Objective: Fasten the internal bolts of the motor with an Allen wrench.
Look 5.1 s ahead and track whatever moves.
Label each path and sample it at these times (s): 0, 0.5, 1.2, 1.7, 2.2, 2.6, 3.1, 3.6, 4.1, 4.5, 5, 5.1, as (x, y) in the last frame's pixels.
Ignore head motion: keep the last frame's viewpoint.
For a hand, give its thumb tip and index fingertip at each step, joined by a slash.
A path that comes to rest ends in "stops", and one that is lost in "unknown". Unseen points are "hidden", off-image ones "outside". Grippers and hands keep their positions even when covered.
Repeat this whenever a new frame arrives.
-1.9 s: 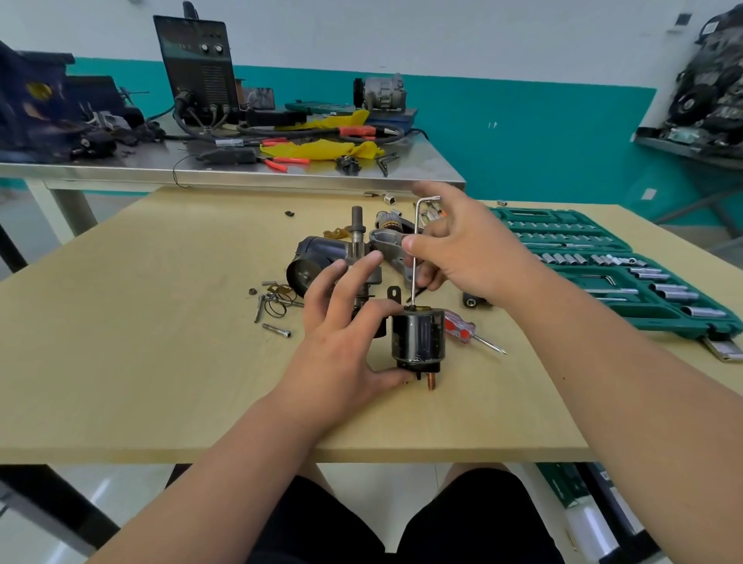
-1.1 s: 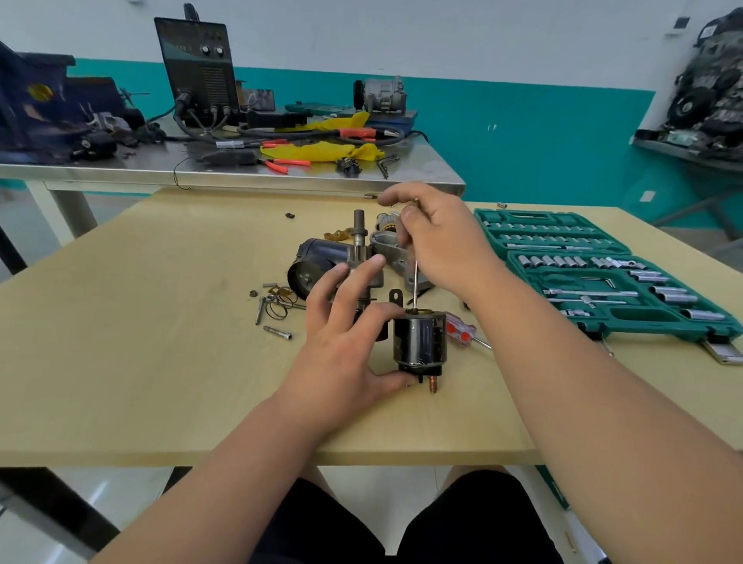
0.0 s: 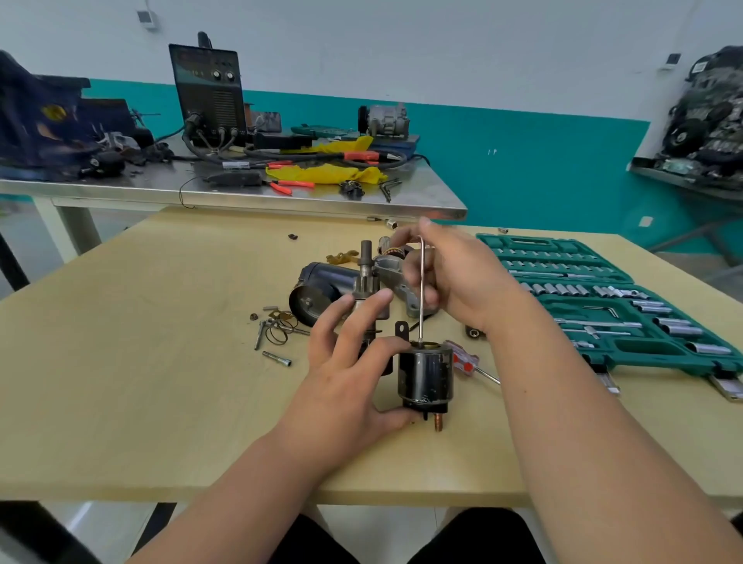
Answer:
silver Allen wrench: (421, 285) (421, 287) (430, 309) (430, 283) (427, 299) (430, 291) (426, 315) (427, 315) (427, 300) (434, 296) (422, 293) (421, 294)
right hand: (416, 223)/(392, 244) (427, 217)/(421, 233) (424, 233)/(426, 249) (420, 228)/(405, 237) (420, 226)/(404, 237) (420, 239)/(410, 261) (429, 243)/(414, 252) (420, 246)/(393, 235) (403, 235)/(383, 241) (404, 239)/(385, 244) (412, 235)/(408, 248) (410, 236)/(416, 246)

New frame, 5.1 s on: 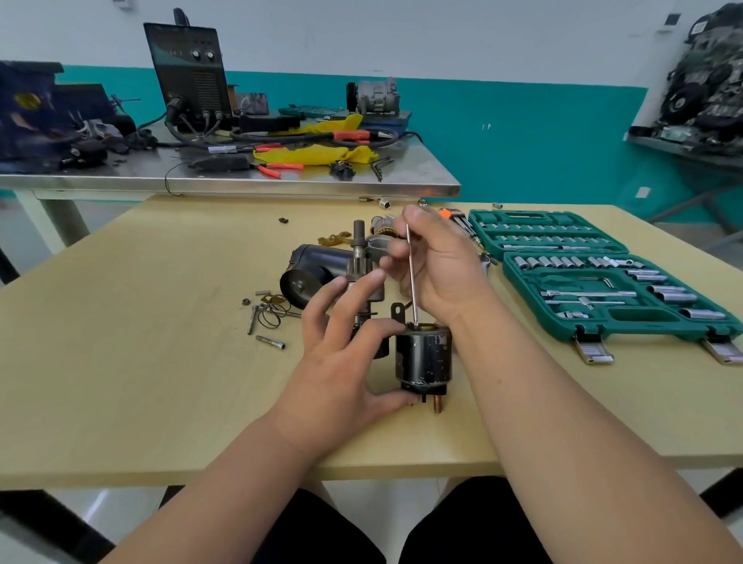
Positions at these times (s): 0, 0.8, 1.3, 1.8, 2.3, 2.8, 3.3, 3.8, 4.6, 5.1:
silver Allen wrench: (412, 270) (415, 284) (426, 272) (409, 271) (411, 269) (426, 278) (420, 267) (414, 285) (434, 293) (431, 295)
right hand: (398, 211)/(405, 221) (397, 203)/(389, 220) (416, 208)/(389, 217) (400, 213)/(410, 226) (425, 201)/(383, 213) (417, 203)/(396, 211) (413, 204)/(402, 220) (410, 201)/(381, 214) (439, 217)/(434, 222) (431, 222)/(431, 227)

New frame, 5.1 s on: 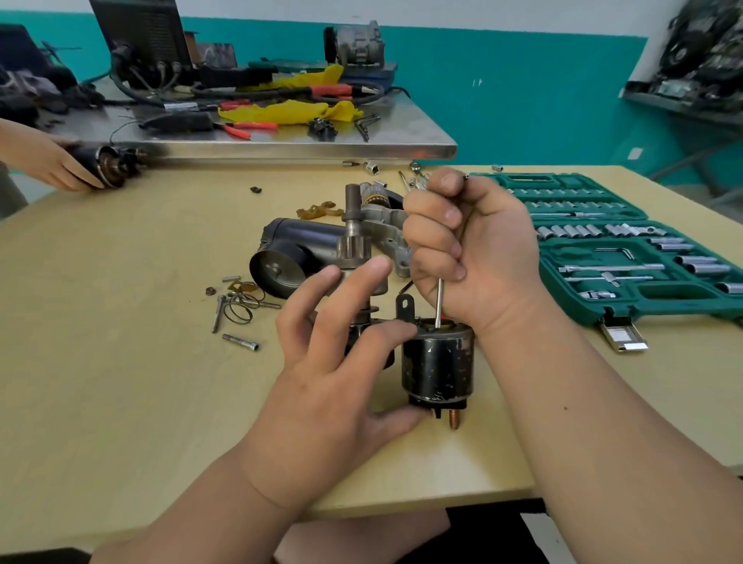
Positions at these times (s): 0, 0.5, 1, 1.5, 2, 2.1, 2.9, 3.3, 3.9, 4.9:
silver Allen wrench: (441, 283) (429, 284) (434, 310) (474, 268) (481, 245) (483, 257) (531, 345) stops
starter motor drive and solenoid assembly: (413, 345) (413, 345) (411, 348) (413, 350) (401, 337) (404, 326) (393, 346) (363, 297) (375, 305) (399, 276)
red-handled screwdriver: (478, 335) (478, 335) (478, 335) (478, 335) (478, 335) (478, 335) (439, 314) (417, 274) (465, 248) (459, 241)
left hand: (433, 389)/(406, 323) (433, 391)/(406, 324) (437, 394)/(407, 328) (443, 410)/(403, 332) (370, 254)/(331, 284) (391, 266)/(357, 312) (372, 344)/(345, 283) (305, 210)/(351, 213) (327, 239)/(337, 230) (341, 227)/(344, 205)
right hand: (439, 186)/(442, 192) (427, 169)/(414, 187) (412, 171)/(394, 188) (488, 138)/(469, 148) (475, 240)/(450, 240) (473, 247)/(452, 242) (433, 283)/(416, 297) (420, 250)/(400, 222) (464, 249)/(445, 198) (428, 207)/(447, 197)

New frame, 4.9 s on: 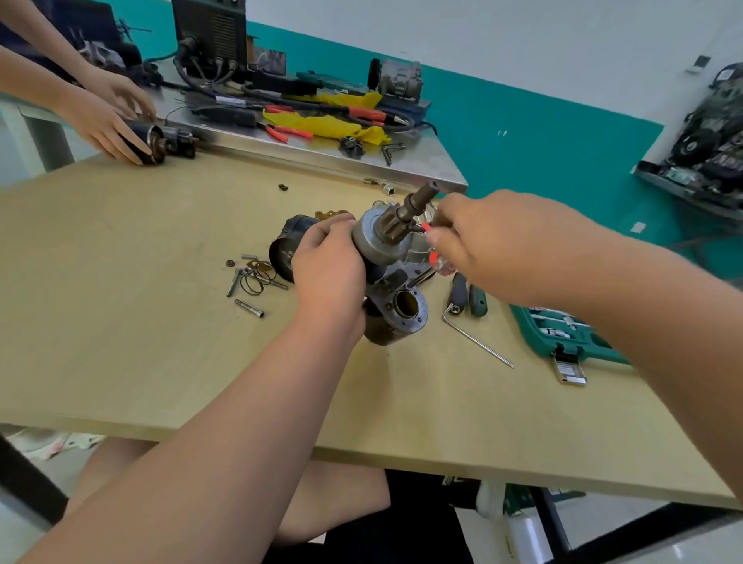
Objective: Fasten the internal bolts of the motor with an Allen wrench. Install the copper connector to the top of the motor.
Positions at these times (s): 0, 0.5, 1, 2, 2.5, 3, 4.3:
starter motor drive and solenoid assembly: (391, 279) (389, 278) (398, 282) (312, 269) (196, 273) (222, 278) (359, 293)
red-handled screwdriver: (439, 256) (445, 242) (452, 246) (438, 319) hidden hidden (410, 305)
wire coil spring: (251, 281) (251, 281) (251, 281) hidden hidden (364, 291) (389, 285)
left hand: (353, 230)/(359, 213) (353, 230)/(359, 211) (362, 228)/(378, 214) (264, 205)/(286, 199) (171, 225)/(175, 232) (181, 229)/(213, 239) (316, 239)/(331, 243)
right hand: (422, 226)/(439, 223) (423, 244)/(438, 229) (426, 243)/(455, 253) (436, 309)/(444, 316) (266, 274)/(232, 245) (369, 267)/(348, 268) (374, 291)/(376, 264)

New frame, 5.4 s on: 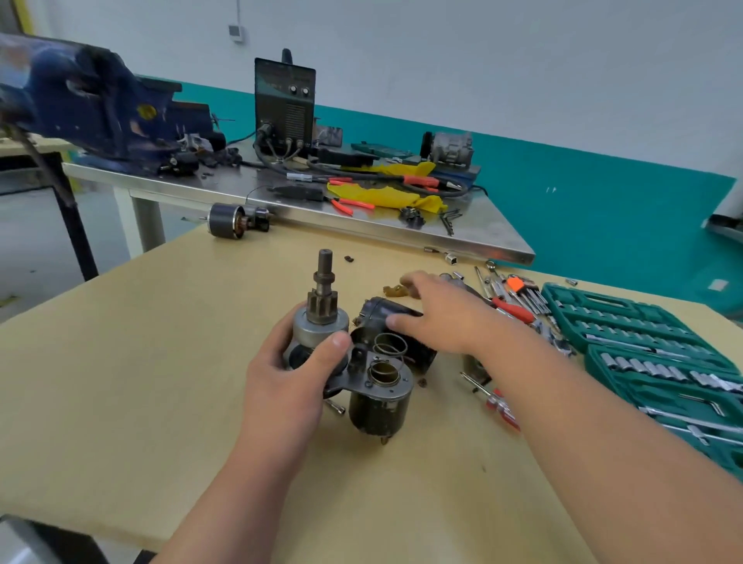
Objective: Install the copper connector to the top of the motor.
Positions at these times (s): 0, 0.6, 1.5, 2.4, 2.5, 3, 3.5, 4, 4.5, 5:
starter motor drive and solenoid assembly: (355, 366) (342, 365) (359, 371) (390, 352) (399, 340) (392, 332) (390, 330) (400, 360) (414, 375) (419, 376)
wire coil spring: (388, 355) (376, 350) (385, 356) (418, 342) (426, 333) (419, 328) (416, 324) (428, 365) (443, 378) (449, 383)
black cylindrical motor housing: (392, 321) (420, 323) (414, 325) stops
round black end cap: (369, 341) (380, 341) hidden (291, 349) stops
gray cast aluminum housing: (475, 364) (472, 346) (470, 325) (446, 335) (454, 346) stops
copper-colored forked connector: (397, 291) (397, 291) (397, 291) (397, 291) (397, 291) (397, 291) (392, 291) (414, 278) (419, 302) (418, 301)
left hand: (342, 339)/(331, 303) (326, 341)/(316, 306) (340, 338)/(346, 320) (380, 322)/(375, 297) (389, 312)/(383, 288) (384, 314)/(381, 290) (381, 308)/(383, 287) (393, 333)/(395, 305) (407, 341)/(414, 319) (410, 345)/(418, 316)
right hand: (385, 313)/(400, 276) (417, 328)/(417, 289) (469, 344)/(484, 336) (445, 316)/(449, 336) (465, 290)/(465, 312) (427, 283)/(437, 283) (397, 292)/(388, 291) (430, 279)/(434, 266) (439, 309)/(418, 292) (442, 286)/(426, 281)

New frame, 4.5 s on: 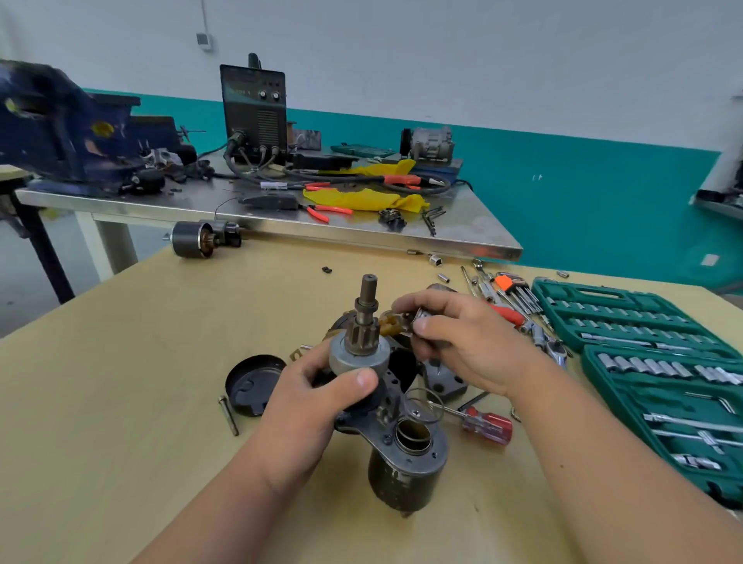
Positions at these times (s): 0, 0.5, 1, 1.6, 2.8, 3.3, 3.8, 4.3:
starter motor drive and solenoid assembly: (387, 413) (390, 417) (391, 420) (395, 433) (435, 461) (432, 488) (432, 506) (432, 500)
wire coil spring: (420, 414) (425, 424) (426, 424) (429, 440) (476, 456) (474, 471) (474, 486) (474, 492)
copper-colored forked connector: (390, 323) (387, 325) (386, 329) (395, 340) (489, 372) (480, 394) (458, 315) (449, 428)
steel solenoid plunger: (418, 321) (413, 314) (422, 315) hidden (509, 421) (542, 414) (484, 369) (481, 472)
left hand: (374, 376)/(385, 344) (375, 383)/(387, 342) (375, 385)/(387, 346) (376, 394)/(389, 358) (401, 411)/(385, 368) (372, 423)/(393, 409) (365, 445)/(384, 399) (377, 430)/(385, 398)
right hand: (415, 329)/(389, 311) (414, 304)/(395, 300) (410, 323)/(390, 309) (383, 361)/(357, 324) (498, 388)/(490, 341) (486, 369)/(464, 376) (473, 331)/(451, 304) (456, 422)/(442, 401)

